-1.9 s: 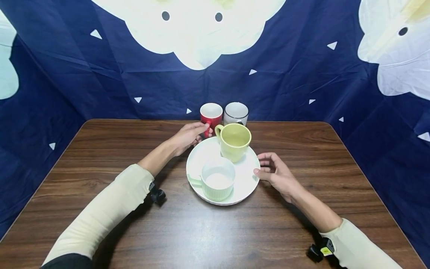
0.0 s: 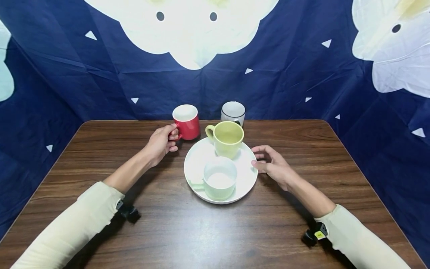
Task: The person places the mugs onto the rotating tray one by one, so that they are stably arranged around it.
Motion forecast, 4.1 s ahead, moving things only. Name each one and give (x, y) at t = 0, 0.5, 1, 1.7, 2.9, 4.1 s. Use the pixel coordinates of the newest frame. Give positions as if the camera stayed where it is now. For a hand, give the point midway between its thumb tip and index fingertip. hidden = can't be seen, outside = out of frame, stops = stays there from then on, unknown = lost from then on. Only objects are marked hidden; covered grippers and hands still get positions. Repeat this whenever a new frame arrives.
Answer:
red mug: (186, 123) (182, 129) (177, 133) (172, 139) (174, 152) (184, 157)
left hand: (168, 130) (164, 139) (158, 144) (149, 152) (147, 166) (156, 171)
right hand: (247, 157) (246, 155) (245, 152) (243, 150) (244, 149) (249, 168)

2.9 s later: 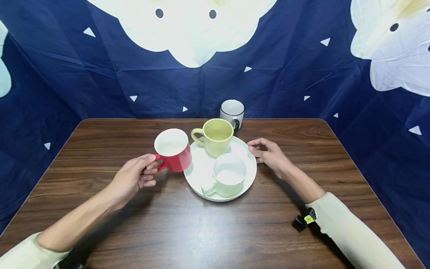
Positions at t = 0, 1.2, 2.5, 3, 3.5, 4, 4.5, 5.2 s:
red mug: (173, 150) (183, 154) (194, 163) (197, 165) (200, 167) (205, 169) (208, 170) (212, 171)
left hand: (146, 164) (155, 169) (165, 178) (168, 180) (171, 181) (178, 184) (183, 186) (187, 188)
right hand: (243, 148) (248, 166) (247, 159) (247, 157) (247, 154) (245, 152) (245, 148) (242, 147)

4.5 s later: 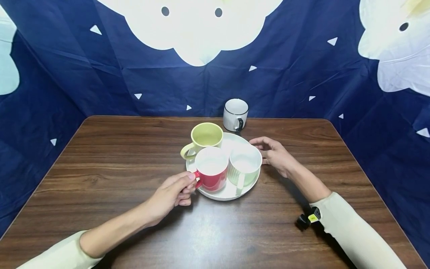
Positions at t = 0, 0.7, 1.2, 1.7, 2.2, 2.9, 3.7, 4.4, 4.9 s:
red mug: (212, 169) (215, 171) (220, 172) (222, 174) (222, 174) (221, 173) stops
left hand: (186, 184) (190, 186) (195, 187) (197, 186) (196, 185) (198, 179) (195, 188) (197, 197) (197, 195)
right hand: (248, 148) (246, 147) (243, 144) (243, 142) (241, 141) (242, 142) (243, 143) (246, 137) (243, 134)

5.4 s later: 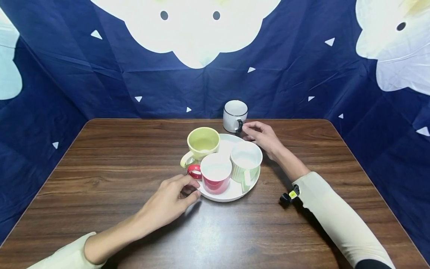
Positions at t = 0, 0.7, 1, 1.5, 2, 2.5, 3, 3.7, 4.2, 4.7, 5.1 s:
red mug: (216, 173) (215, 173) (213, 172) (211, 170) (210, 170) (208, 168) (207, 166) (206, 165) (205, 163) stops
white mug with black rim: (235, 117) (235, 116) (235, 116) (235, 116) (238, 118) (243, 121) (249, 122) (255, 127) (258, 130) (263, 132) (267, 133)
left hand: (194, 194) (193, 191) (190, 187) (187, 183) (186, 182) (187, 179) (187, 176) (186, 174) (185, 169) (184, 165) (184, 163)
right hand: (238, 127) (231, 125) (230, 125) (232, 123) (242, 124) (249, 127) (257, 129) (265, 134) (269, 138) (276, 141) (281, 143)

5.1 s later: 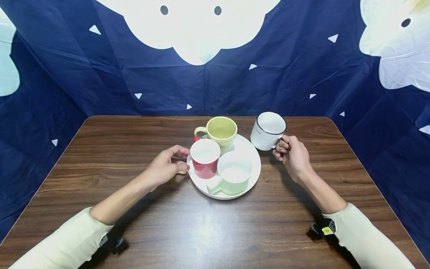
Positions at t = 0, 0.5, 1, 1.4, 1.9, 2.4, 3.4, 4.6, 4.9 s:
red mug: (205, 158) (205, 155) (205, 152) (206, 149) (207, 147) (208, 145) (209, 143) (212, 141) (214, 139)
white mug with black rim: (268, 131) (273, 133) (275, 134) (275, 137) (274, 141) (269, 148) (258, 159) (248, 167) (246, 168)
left hand: (185, 161) (184, 159) (184, 154) (185, 151) (186, 147) stops
right hand: (282, 142) (288, 144) (292, 146) (294, 150) (294, 154) (290, 162) (281, 171) (273, 177) (270, 177)

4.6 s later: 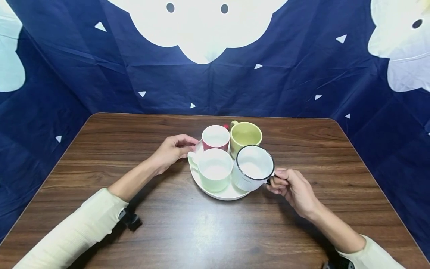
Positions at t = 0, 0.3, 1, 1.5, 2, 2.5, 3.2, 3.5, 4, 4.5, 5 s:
red mug: (216, 140) (217, 139) (220, 138) (221, 138) (221, 137) (222, 138) (224, 137) stops
white mug with black rim: (253, 168) (250, 169) (246, 171) (244, 172) (244, 173) (242, 174) (240, 174) (238, 175) (236, 176) stops
left hand: (191, 147) (192, 144) (194, 141) (187, 137) (175, 149) (187, 167) (186, 165) (186, 164) (185, 161) stops
right hand: (277, 179) (275, 178) (271, 179) (269, 180) (268, 181) (267, 182) (262, 187) (259, 189) (255, 191) (251, 188) (252, 180)

